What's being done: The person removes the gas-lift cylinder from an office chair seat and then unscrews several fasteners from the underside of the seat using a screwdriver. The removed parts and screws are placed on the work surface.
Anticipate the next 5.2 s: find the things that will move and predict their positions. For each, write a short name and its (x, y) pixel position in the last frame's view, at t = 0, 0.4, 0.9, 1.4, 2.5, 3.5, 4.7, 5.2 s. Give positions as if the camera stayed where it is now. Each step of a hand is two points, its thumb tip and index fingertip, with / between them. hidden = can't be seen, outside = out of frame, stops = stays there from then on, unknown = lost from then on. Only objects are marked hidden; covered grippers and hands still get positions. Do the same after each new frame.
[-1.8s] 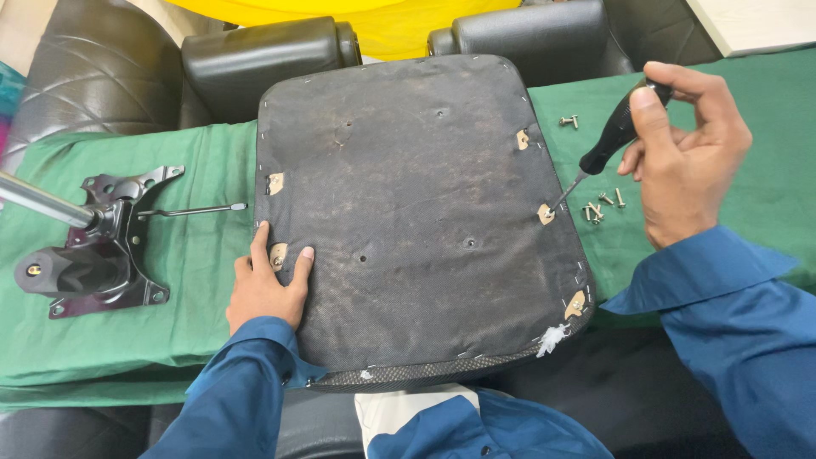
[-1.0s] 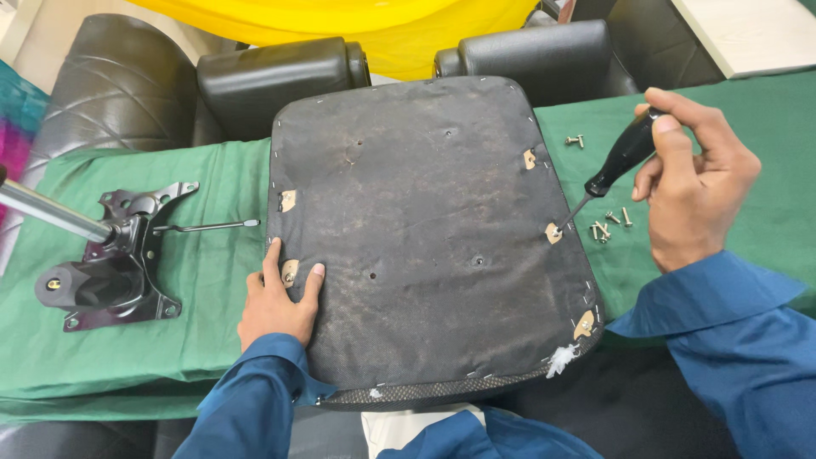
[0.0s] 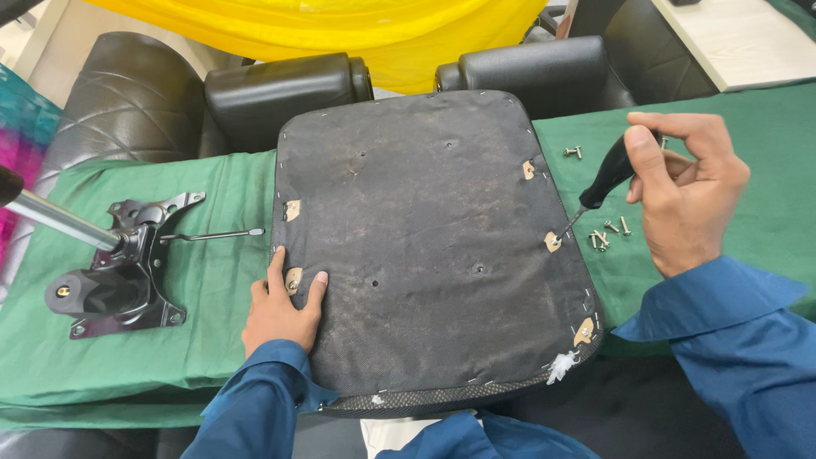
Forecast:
right hand: (635, 127)/(634, 116) (643, 136)/(640, 121) (635, 127)/(646, 124) (648, 132)/(649, 118) (645, 121)/(643, 110) (646, 117)/(647, 109) (644, 121)/(633, 112) (647, 115)/(647, 106)

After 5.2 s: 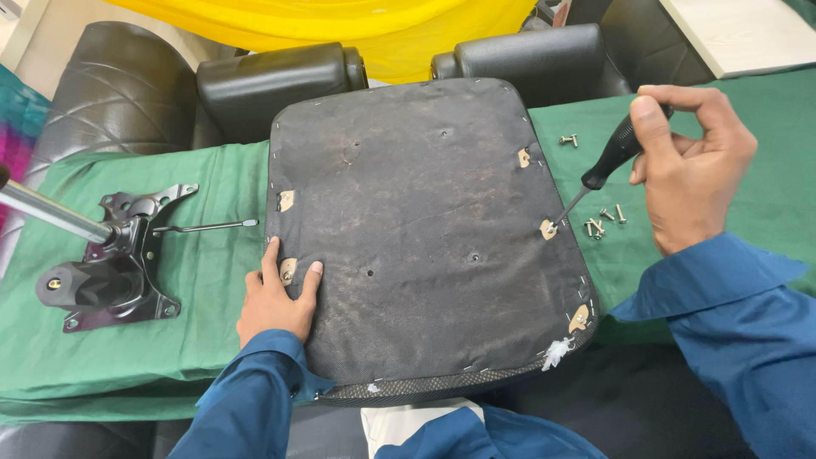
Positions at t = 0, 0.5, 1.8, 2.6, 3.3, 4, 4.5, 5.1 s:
right hand: (646, 99)/(647, 89) (650, 98)/(654, 100) (667, 112)/(655, 98) (658, 117)/(654, 96) (634, 117)/(655, 101) (640, 108)/(641, 95) (638, 104)/(641, 93) (650, 122)/(656, 91)

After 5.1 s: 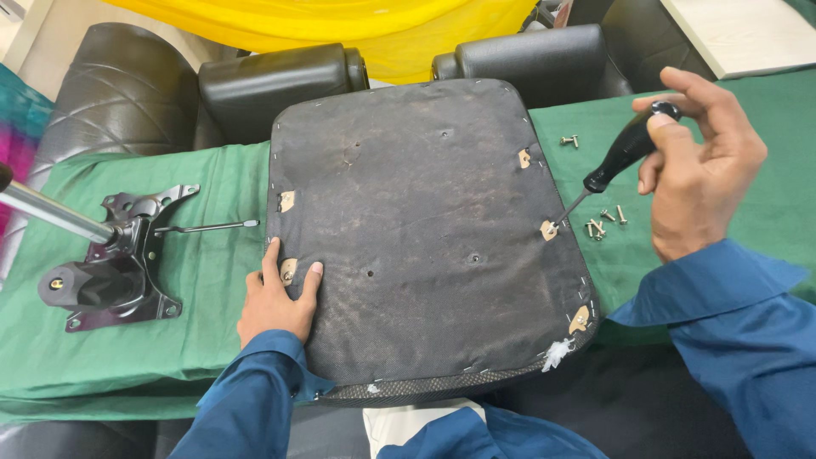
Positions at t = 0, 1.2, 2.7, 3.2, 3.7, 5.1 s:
black-handled screwdriver: (612, 164) (493, 198) stops
right hand: (653, 122)/(660, 90) (486, 253)/(484, 235) (544, 228)/(547, 221) (544, 231)/(547, 227) (548, 231)/(549, 224) (546, 226)/(551, 218)

